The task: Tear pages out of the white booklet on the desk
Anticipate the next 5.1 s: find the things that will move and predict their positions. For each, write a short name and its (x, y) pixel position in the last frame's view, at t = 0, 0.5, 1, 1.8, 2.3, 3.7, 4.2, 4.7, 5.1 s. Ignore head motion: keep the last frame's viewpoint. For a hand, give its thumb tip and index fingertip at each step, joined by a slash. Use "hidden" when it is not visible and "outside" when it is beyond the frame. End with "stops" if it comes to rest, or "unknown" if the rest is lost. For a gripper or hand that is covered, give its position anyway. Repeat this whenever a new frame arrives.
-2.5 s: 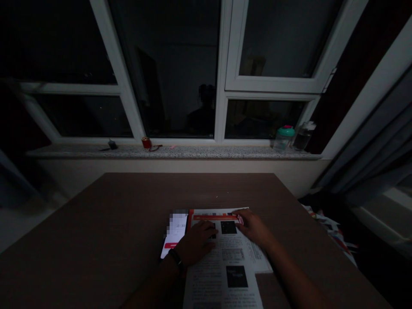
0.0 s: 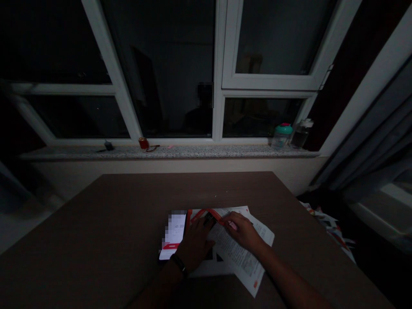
loose printed page with red border: (239, 250) (237, 214) (237, 213) (237, 214) (237, 214) (235, 215) stops
small pink stapler: (232, 225) (233, 225) (234, 226) (238, 230) (239, 230) (239, 225) stops
left hand: (210, 241)/(215, 221) (212, 238)/(215, 222) (214, 239)/(222, 230) (213, 246)/(220, 231) (215, 249)/(222, 234) (214, 247)/(220, 236) (214, 249)/(221, 236) (214, 249)/(221, 237) (207, 234)/(211, 226)
right hand: (227, 224)/(222, 224) (228, 224)/(223, 223) (231, 228)/(225, 227) (235, 233)/(229, 234) (236, 234)/(232, 236) (235, 235)/(231, 226) (238, 238)/(232, 225) (239, 238)/(234, 227) (240, 239)/(235, 229)

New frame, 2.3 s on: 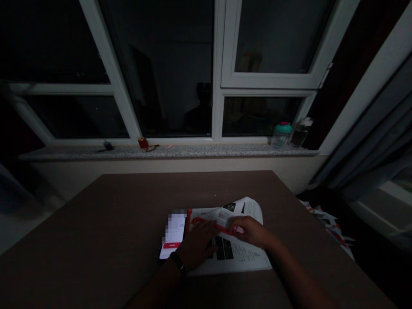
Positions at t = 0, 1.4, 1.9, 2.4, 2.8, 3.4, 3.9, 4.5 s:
left hand: (215, 248)/(221, 233) (214, 246)/(220, 235) (214, 248)/(221, 235) (214, 248)/(221, 236) (207, 233)/(211, 225) (205, 234)/(207, 222) (204, 236)/(206, 223) (207, 241)/(209, 225)
right hand: (236, 233)/(231, 235) (234, 234)/(231, 225) (237, 237)/(232, 224) (239, 237)/(234, 226) (240, 238)/(235, 228) (233, 232)/(234, 228) (235, 227)/(234, 223) (235, 233)/(235, 228)

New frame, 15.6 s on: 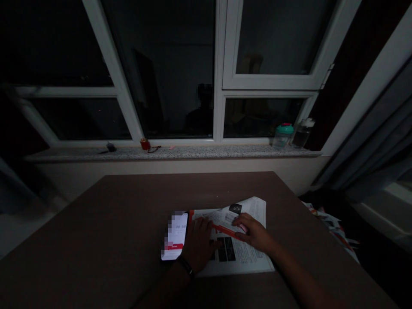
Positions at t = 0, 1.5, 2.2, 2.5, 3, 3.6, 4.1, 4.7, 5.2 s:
loose printed page with red border: (235, 218) (234, 218) (235, 217) (235, 217) (236, 221) (237, 228) (237, 238) (229, 258) (223, 270)
left hand: (219, 241)/(214, 224) (226, 241)/(218, 221) (217, 235)/(214, 222) (217, 238)/(214, 224) (217, 240)/(214, 221) (213, 234)/(210, 220) (210, 232)/(209, 219) (210, 225)/(208, 216) (216, 233)/(217, 221)
right hand: (238, 234)/(235, 227) (240, 233)/(236, 227) (240, 233)/(236, 225) (239, 232)/(235, 228) (244, 222)/(240, 216) (243, 225)/(238, 214) (243, 225)/(239, 216) (239, 235)/(236, 232) (234, 237)/(231, 234)

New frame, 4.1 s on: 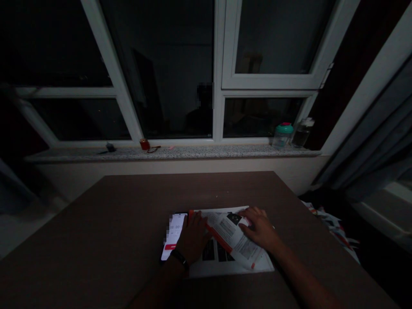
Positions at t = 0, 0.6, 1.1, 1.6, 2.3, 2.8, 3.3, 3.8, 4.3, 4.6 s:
loose printed page with red border: (237, 238) (229, 258) (222, 270) (215, 270) (205, 272) stops
small pink stapler: (245, 221) (245, 230) (239, 233) (235, 223) (230, 224) (229, 213) (226, 221) (226, 219) (226, 225) (226, 217)
left hand: (209, 232)/(208, 219) (210, 225)/(207, 216) (216, 233)/(216, 222) (219, 237)/(221, 226) (217, 245)/(222, 237) (219, 244)/(224, 236) stops
right hand: (243, 225)/(239, 216) (238, 235)/(235, 232) (233, 237)/(230, 234) (230, 228)/(227, 225) (226, 230)/(225, 225) (230, 216)/(224, 209) (227, 227)/(223, 218) (227, 223)/(223, 219) (228, 229)/(222, 225) (226, 218)/(223, 219)

